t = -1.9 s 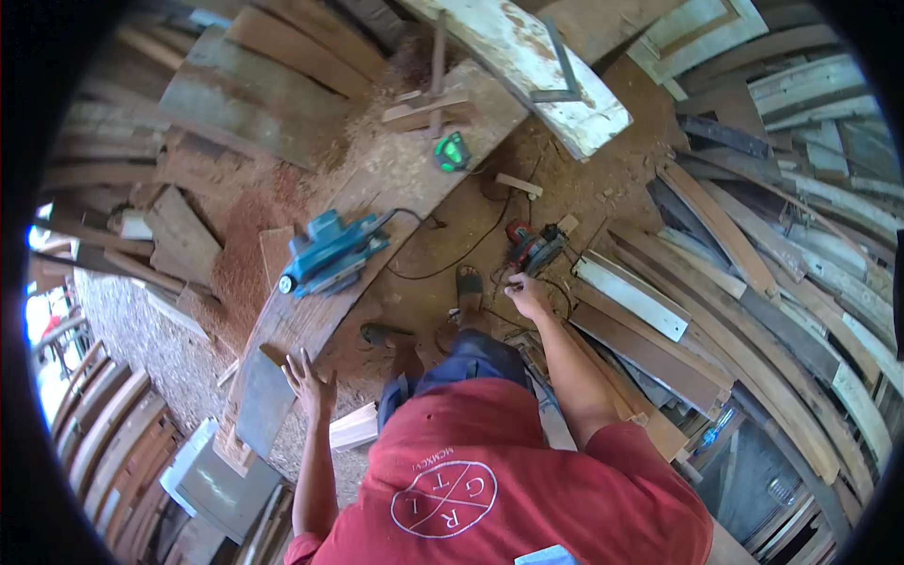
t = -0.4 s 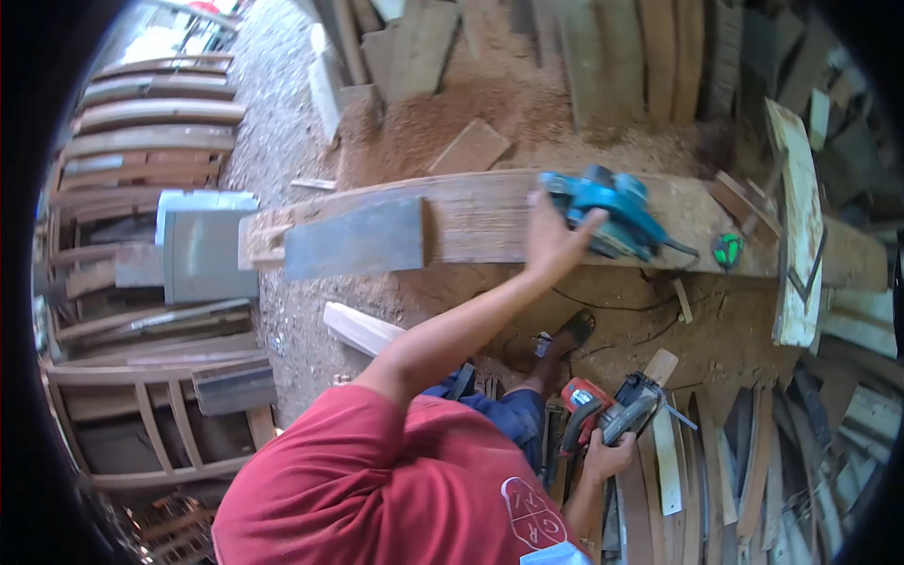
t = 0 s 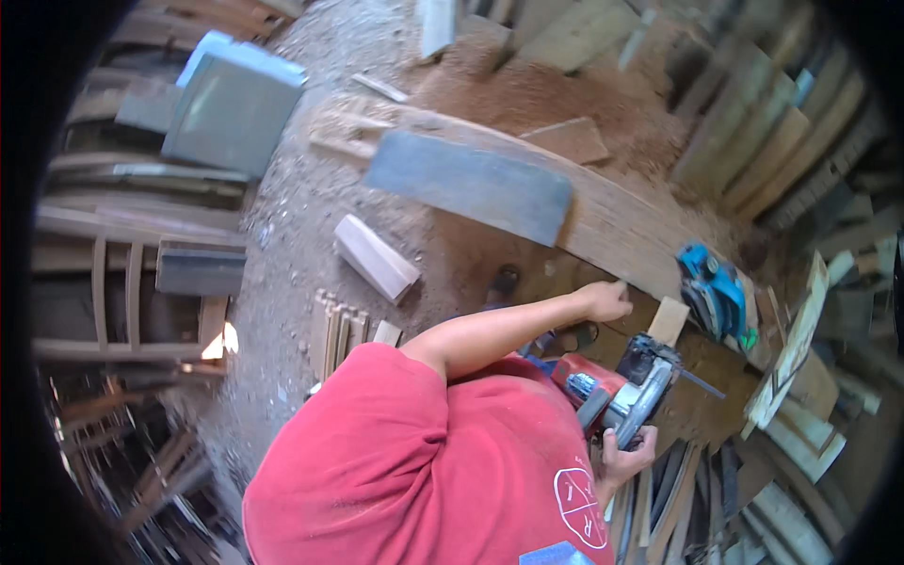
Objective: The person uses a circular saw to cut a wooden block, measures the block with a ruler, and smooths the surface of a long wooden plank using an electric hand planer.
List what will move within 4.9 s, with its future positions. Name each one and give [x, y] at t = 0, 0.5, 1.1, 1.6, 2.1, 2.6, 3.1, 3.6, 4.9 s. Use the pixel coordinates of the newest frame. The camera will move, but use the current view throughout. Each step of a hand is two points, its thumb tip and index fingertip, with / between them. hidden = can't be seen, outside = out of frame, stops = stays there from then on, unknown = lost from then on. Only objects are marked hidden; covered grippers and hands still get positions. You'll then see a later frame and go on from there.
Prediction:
red circular saw with wooden guide block: [621, 387] [645, 289] [630, 255] [632, 263] [642, 270] [642, 281] [636, 281] [644, 288] [623, 273]
metal try square: [788, 364] [788, 364] [788, 364] [788, 364] [788, 364] [788, 364] [788, 364] [788, 364] [760, 383]
left hand: [631, 314]/[622, 299] [590, 323]/[592, 276] [576, 276]/[593, 229] [572, 265]/[600, 226] [633, 257]/[624, 272] [614, 253]/[607, 279] [608, 254]/[615, 284] [595, 238]/[595, 239] [612, 246]/[612, 226]
right hand: [611, 430]/[631, 437] [658, 334]/[677, 330] [651, 321]/[664, 290] [689, 288]/[692, 282] [687, 296]/[686, 283] [682, 304]/[680, 289] [686, 312]/[685, 311] [688, 322]/[684, 318] [751, 386]/[753, 396]

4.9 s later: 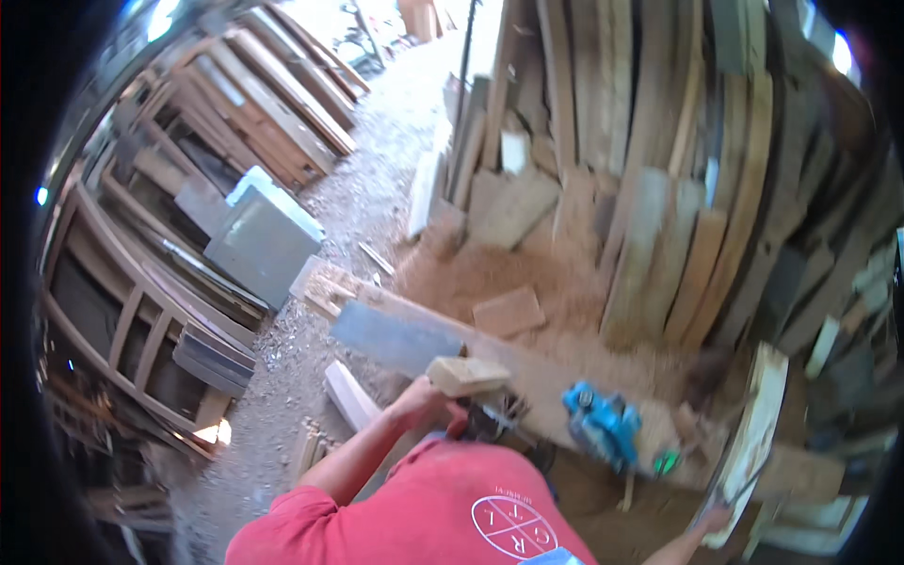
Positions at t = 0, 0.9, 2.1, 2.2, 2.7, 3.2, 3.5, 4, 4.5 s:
red circular saw with wooden guide block: [477, 407] [501, 399] [504, 394] [501, 396] [503, 396] [500, 397] [502, 402] [496, 408] [500, 411]
metal try square: [740, 490] hidden [551, 387] [551, 389] [545, 383] [544, 386] [550, 394] [545, 396] [543, 412]
left hand: [459, 385]/[469, 372] [485, 383]/[490, 388] [497, 378]/[498, 386] [493, 377]/[495, 387] [493, 378]/[494, 385] [493, 382]/[494, 388] [492, 384]/[494, 390] [490, 387]/[495, 391] [479, 394]/[482, 396]
right hand: [723, 498]/[729, 507] [687, 435]/[688, 427] [538, 421]/[549, 419] [537, 422]/[548, 420] [533, 426]/[546, 428] [534, 429]/[547, 432] [543, 427]/[555, 430] [540, 434]/[550, 434] [545, 440]/[560, 440]

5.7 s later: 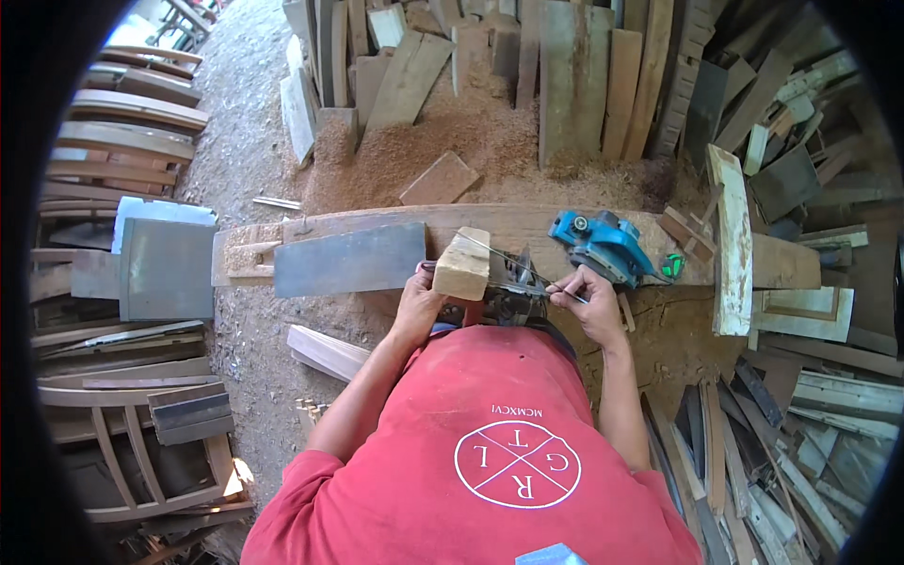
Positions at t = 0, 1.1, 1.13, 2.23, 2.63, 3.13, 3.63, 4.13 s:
red circular saw with wooden guide block: [489, 287] [496, 280] [496, 281] [492, 282] [504, 281] [507, 277] [485, 292] [486, 297]
metal try square: [525, 271] [531, 259] [531, 259] [523, 261] [536, 263] [549, 255] [563, 247] [542, 280]
left hand: [455, 282]/[461, 267] [467, 276]/[476, 276] [466, 276]/[476, 276] [468, 276]/[473, 278] [469, 278]/[470, 282] [476, 278]/[479, 279] [457, 293]/[462, 282] [443, 286]/[450, 276]
right hand: [550, 297]/[568, 295] [558, 292]/[564, 283] [558, 292]/[564, 285] [554, 297]/[563, 290] [562, 294]/[573, 287] [573, 287]/[586, 282] [599, 278]/[597, 276] [573, 284]/[576, 290]

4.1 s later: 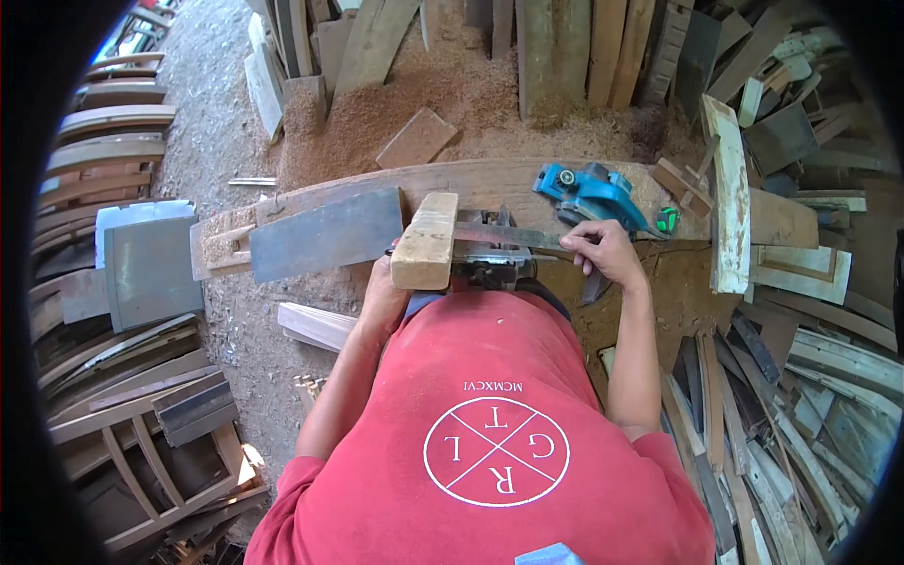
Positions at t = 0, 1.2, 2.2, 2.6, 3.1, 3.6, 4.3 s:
metal try square: [530, 239] [533, 232] [591, 174] [546, 211] [527, 213] [577, 175] [562, 170]
right hand: [563, 242]/[567, 248] [563, 231]/[564, 233] [580, 232]/[584, 201] [587, 223]/[587, 227] [559, 216]/[566, 224] [586, 223]/[581, 207] [568, 230]/[575, 186]

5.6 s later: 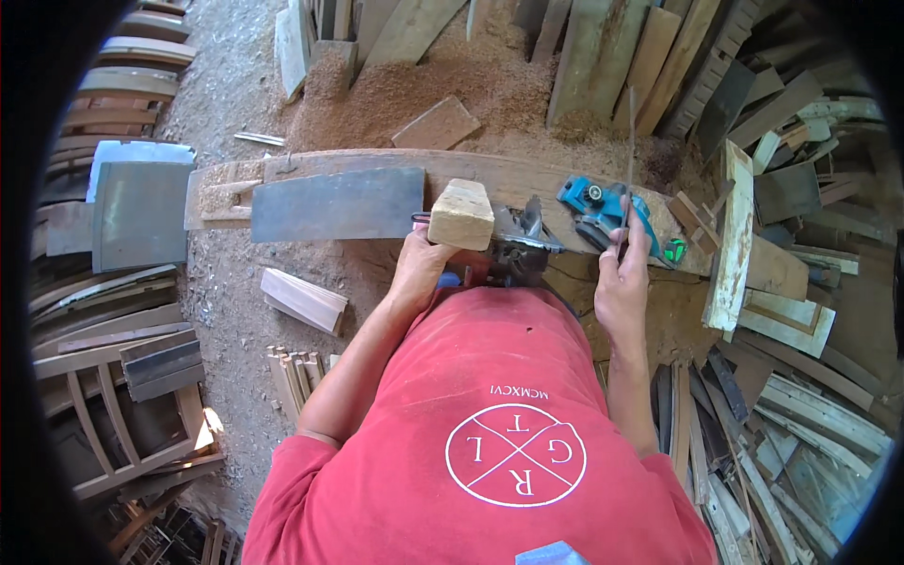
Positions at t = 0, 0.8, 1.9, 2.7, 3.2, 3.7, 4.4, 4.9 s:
metal try square: [629, 181] [623, 178] [539, 217] [541, 216] stops
left hand: [466, 233]/[472, 224] [467, 231]/[470, 227] [468, 228]/[461, 208] [449, 225]/[451, 209] [454, 228]/[451, 206] [463, 223]/[461, 207] [469, 224]/[467, 211] [466, 223]/[466, 212]
right hand: [605, 249]/[623, 201] [593, 248]/[612, 195] [576, 227]/[568, 217] [576, 223]/[568, 213] stops

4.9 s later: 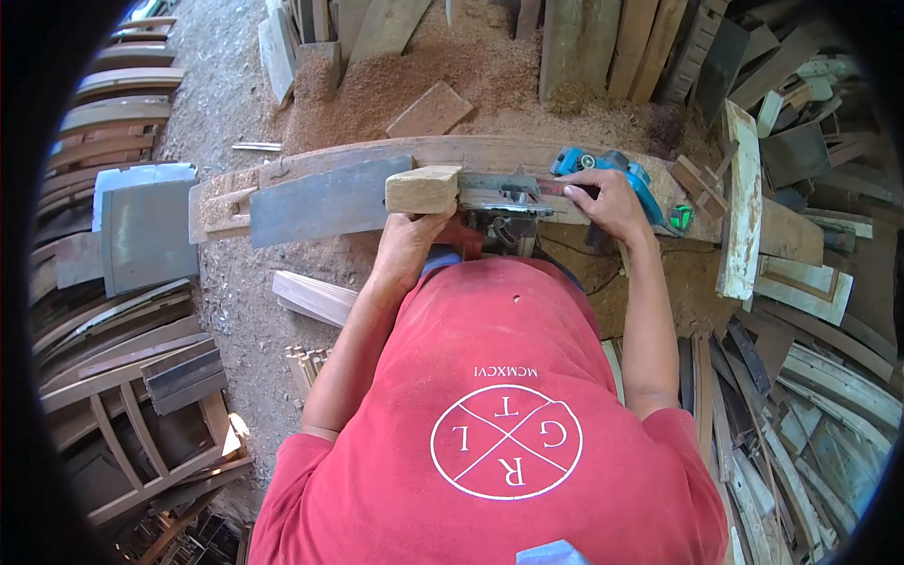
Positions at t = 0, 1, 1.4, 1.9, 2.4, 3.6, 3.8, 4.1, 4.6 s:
metal try square: [535, 186] [517, 189] [517, 189] [516, 187] [515, 185] [540, 175] [555, 162] [567, 162] [590, 165]
right hand: [569, 191]/[565, 181] [533, 190]/[570, 197] [536, 187]/[569, 196] [537, 190]/[570, 195] [537, 189]/[571, 196] [553, 213]/[558, 211] [554, 213]/[556, 208] [552, 213]/[553, 212] [564, 215]/[566, 210]

